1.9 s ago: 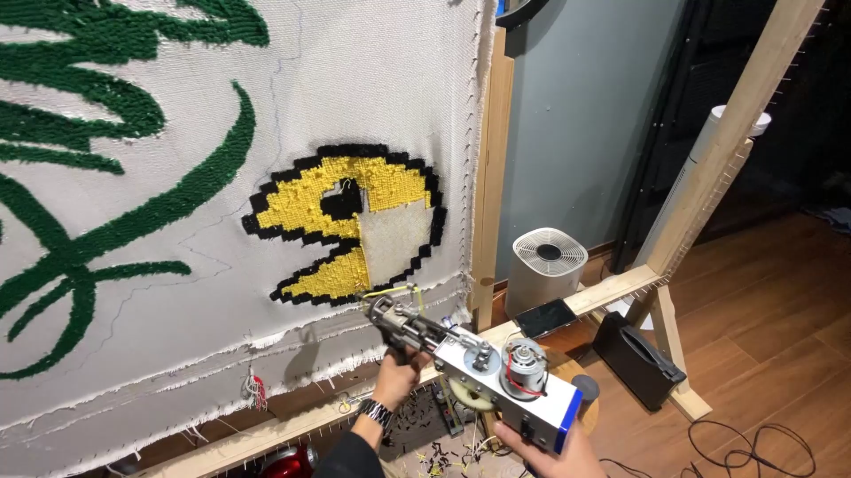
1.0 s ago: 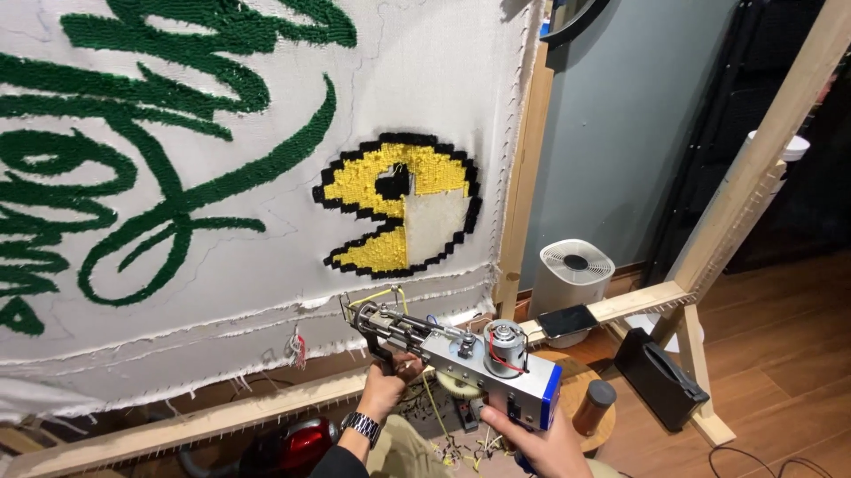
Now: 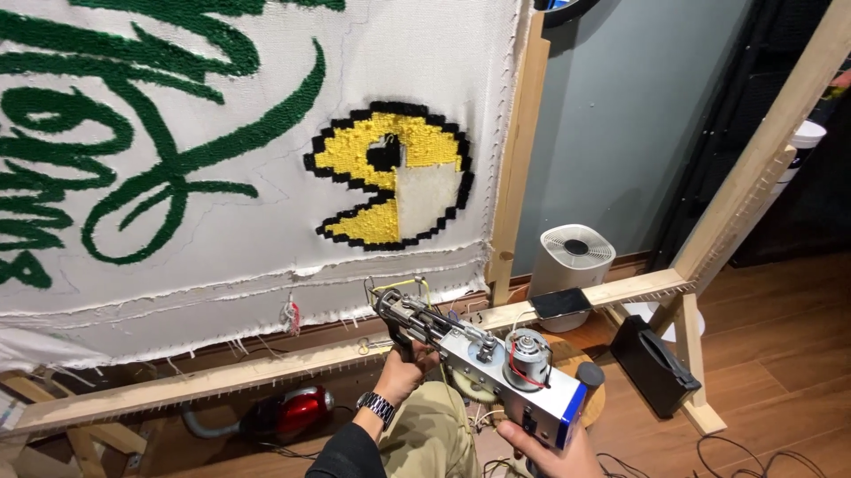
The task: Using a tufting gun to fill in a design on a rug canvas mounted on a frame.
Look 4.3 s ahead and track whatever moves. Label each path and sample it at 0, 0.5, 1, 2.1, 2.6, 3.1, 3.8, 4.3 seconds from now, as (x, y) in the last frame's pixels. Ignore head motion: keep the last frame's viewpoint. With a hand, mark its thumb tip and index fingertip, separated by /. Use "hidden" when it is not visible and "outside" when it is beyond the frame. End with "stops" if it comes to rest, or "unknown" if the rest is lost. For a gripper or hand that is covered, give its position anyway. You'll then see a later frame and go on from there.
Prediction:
silver and blue tufting gun: (481, 362) (546, 363) (514, 303) (522, 274) (528, 265) (532, 253) (536, 253) (538, 247)
left hand: (437, 354)/(429, 357) (498, 345)/(492, 345) (479, 295)/(470, 297) (485, 257)/(473, 255) (489, 256)/(479, 248) (494, 244)/(487, 240) (498, 246)/(498, 245) (501, 247)/(498, 248)

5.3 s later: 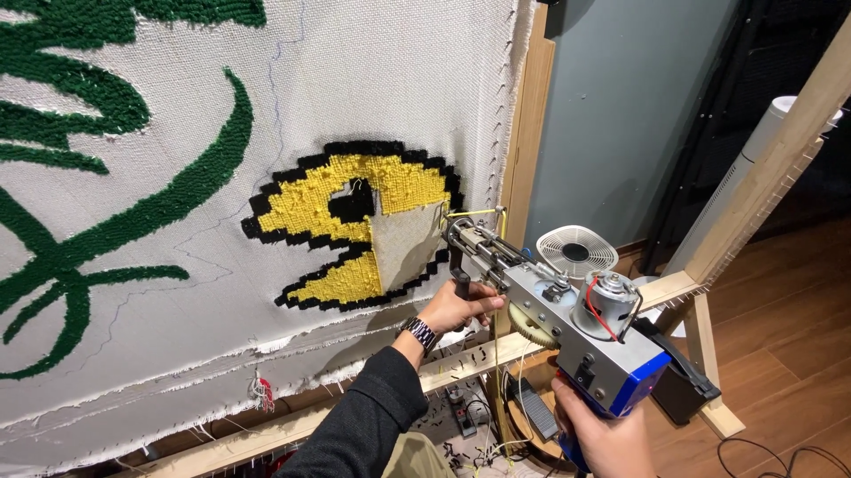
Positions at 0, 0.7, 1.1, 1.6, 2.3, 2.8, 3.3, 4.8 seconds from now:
silver and blue tufting gun: (551, 304) (546, 299) (540, 296) (515, 289) (522, 291) (551, 307) (545, 303) (517, 280)
left hand: (501, 304)/(500, 298) (500, 300)/(496, 292) (497, 297)/(494, 289) (481, 280)/(470, 281) (485, 280)/(482, 281) (498, 295)/(499, 291) (502, 298)/(497, 295) (482, 267)/(468, 262)
right hand: (554, 383)/(579, 365) (550, 381)/(560, 377) (545, 375)/(547, 385) (514, 363)/(535, 341) (515, 364)/(541, 343) (551, 387)/(557, 386) (549, 385)/(554, 379) (503, 345)/(554, 318)

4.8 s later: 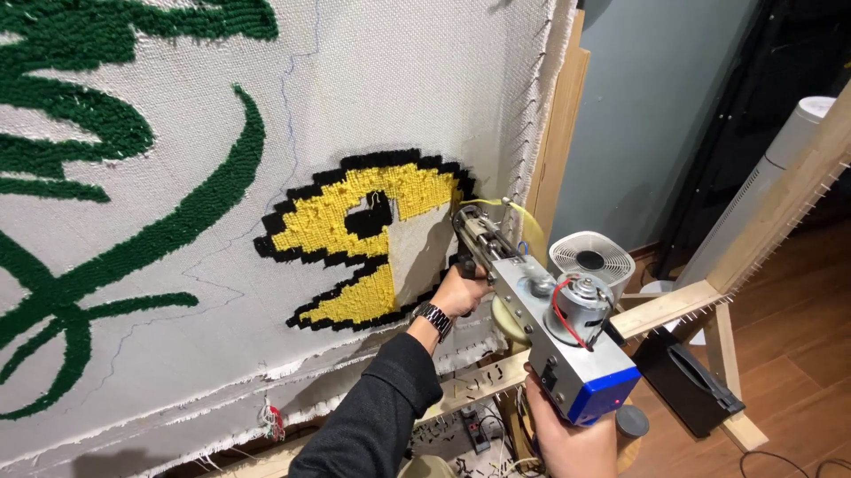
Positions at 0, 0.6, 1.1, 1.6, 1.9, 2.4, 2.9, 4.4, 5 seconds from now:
silver and blue tufting gun: (537, 303) (579, 313) (624, 333) (594, 339) (585, 335) (576, 325) (543, 307) (623, 327) (631, 340)
left hand: (496, 285)/(482, 280) (529, 306)/(497, 296) (556, 315)/(555, 310) (542, 336)/(541, 333) (536, 335)/(533, 332) (529, 329)/(527, 324) (500, 297)/(486, 296) (554, 310)/(558, 306) (565, 320)/(561, 319)
right hand: (529, 381)/(581, 349) (581, 410)/(594, 397) (625, 427)/(624, 414) (609, 435)/(620, 433) (597, 427)/(601, 426) (589, 415)/(594, 423) (546, 394)/(551, 376) (628, 418)/(634, 420) (649, 443)/(670, 416)

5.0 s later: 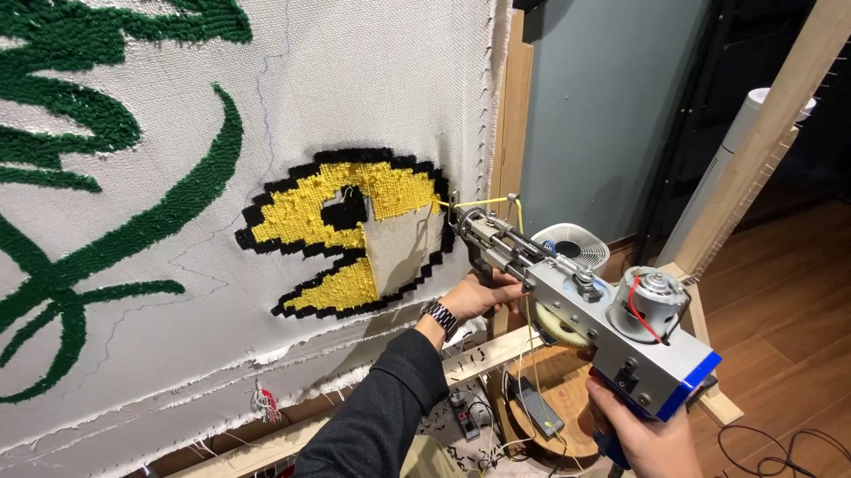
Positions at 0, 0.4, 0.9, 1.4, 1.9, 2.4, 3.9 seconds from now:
silver and blue tufting gun: (580, 301) (601, 300) (570, 310) (554, 309) (551, 303) stops
left hand: (525, 290)/(523, 291) (533, 294)/(534, 287) (518, 322)/(519, 311) (510, 321)/(513, 315) (509, 305)/(506, 302) (507, 302)/(502, 304) (508, 297)/(503, 299)
right hand: (591, 385)/(612, 364) (601, 385)/(615, 392) (583, 393)/(588, 383) (564, 386)/(568, 383) (558, 377)/(560, 376) (553, 377)/(559, 384) (557, 373)/(564, 377)

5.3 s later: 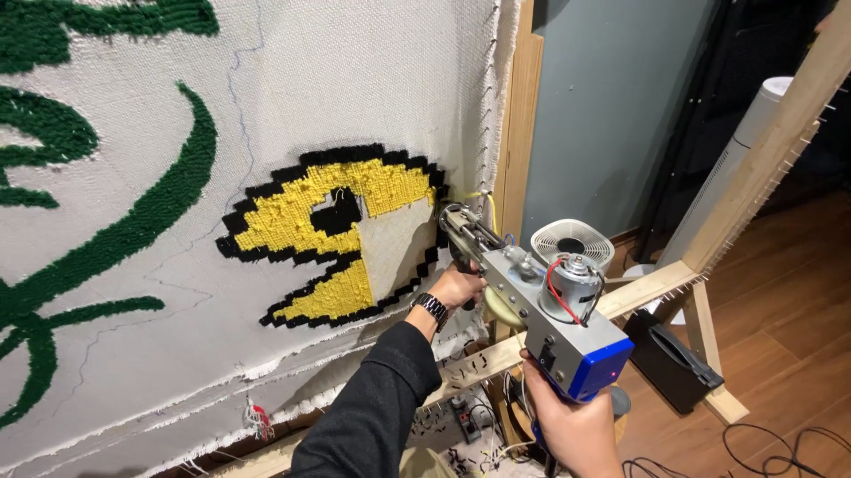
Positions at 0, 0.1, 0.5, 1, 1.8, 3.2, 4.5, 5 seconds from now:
silver and blue tufting gun: (527, 288) (528, 288) (554, 297) (587, 312) (612, 319) (566, 320) (545, 303) (527, 297)
left hand: (484, 283)/(475, 281) (488, 282)/(478, 278) (510, 293)/(487, 292) (540, 310)/(527, 321) (531, 313)/(524, 294) (518, 314)/(490, 303) (506, 302)/(491, 303) (488, 288)/(468, 279)
right hand: (525, 365)/(547, 337) (527, 366)/(543, 341) (557, 384)/(562, 388) (596, 407)/(600, 402) (621, 412)/(632, 425) (585, 417)/(593, 415) (559, 393)/(566, 392) (533, 382)/(546, 355)

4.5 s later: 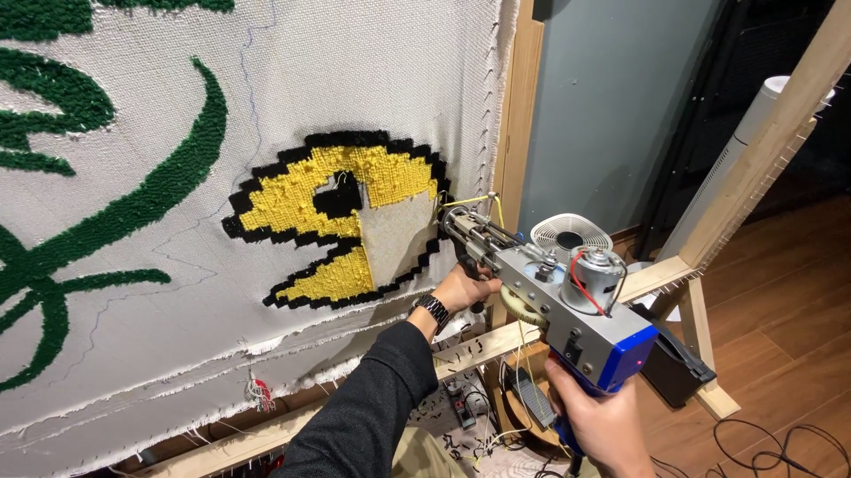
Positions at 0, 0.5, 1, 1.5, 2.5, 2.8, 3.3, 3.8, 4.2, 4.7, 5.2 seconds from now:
silver and blue tufting gun: (539, 283) (523, 279) (524, 278) (531, 273) (591, 303) (565, 303) (552, 292) (600, 293) (590, 300) (588, 303) (561, 298)
left hand: (502, 284)/(487, 285) (485, 273)/(467, 265) (486, 274)/(478, 269) (494, 271)/(487, 273) (541, 304)/(531, 305) (523, 305)/(512, 313) (514, 300)/(507, 303) (451, 229)/(441, 225) (439, 210)/(438, 205) (479, 293)/(470, 279) (518, 294)/(484, 293)
right hand: (548, 364)/(555, 364) (524, 353)/(538, 330) (521, 350)/(539, 324) (529, 352)/(533, 370) (600, 398)/(602, 399) (580, 395)/(586, 403) (567, 379)/(575, 378) (605, 382)/(609, 392) (599, 391)/(602, 390) (597, 392)/(607, 378) (574, 384)/(579, 378)

